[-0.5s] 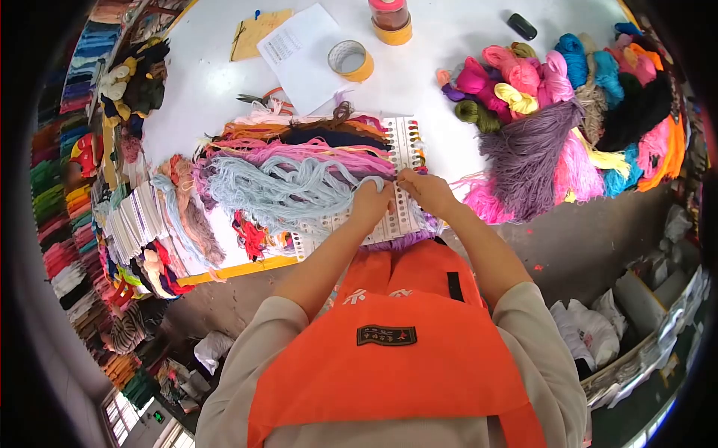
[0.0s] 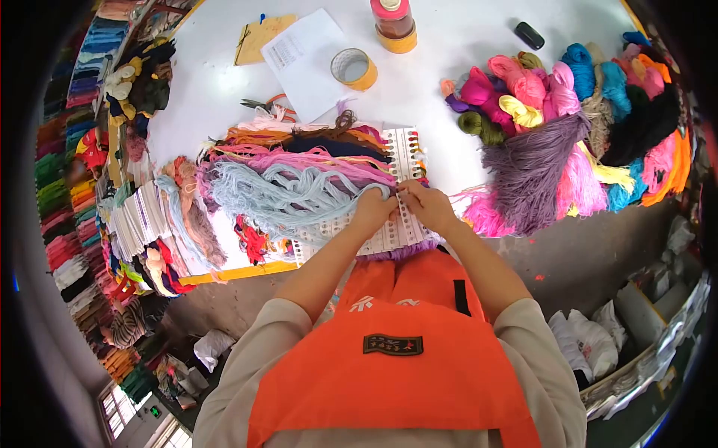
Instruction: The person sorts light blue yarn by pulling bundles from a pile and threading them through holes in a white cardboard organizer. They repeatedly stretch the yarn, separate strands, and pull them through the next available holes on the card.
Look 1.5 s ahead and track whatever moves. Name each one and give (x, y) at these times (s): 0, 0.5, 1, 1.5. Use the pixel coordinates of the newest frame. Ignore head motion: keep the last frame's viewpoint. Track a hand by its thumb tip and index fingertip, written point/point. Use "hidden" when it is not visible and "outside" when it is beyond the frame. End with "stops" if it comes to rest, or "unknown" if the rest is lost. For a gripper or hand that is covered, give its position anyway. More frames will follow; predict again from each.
light blue yarn bundle: (357, 192) (347, 191) (344, 202) (316, 200)
left hand: (394, 201)/(392, 206) (373, 193)/(372, 197) (395, 213)/(403, 212) (246, 201)/(256, 197)

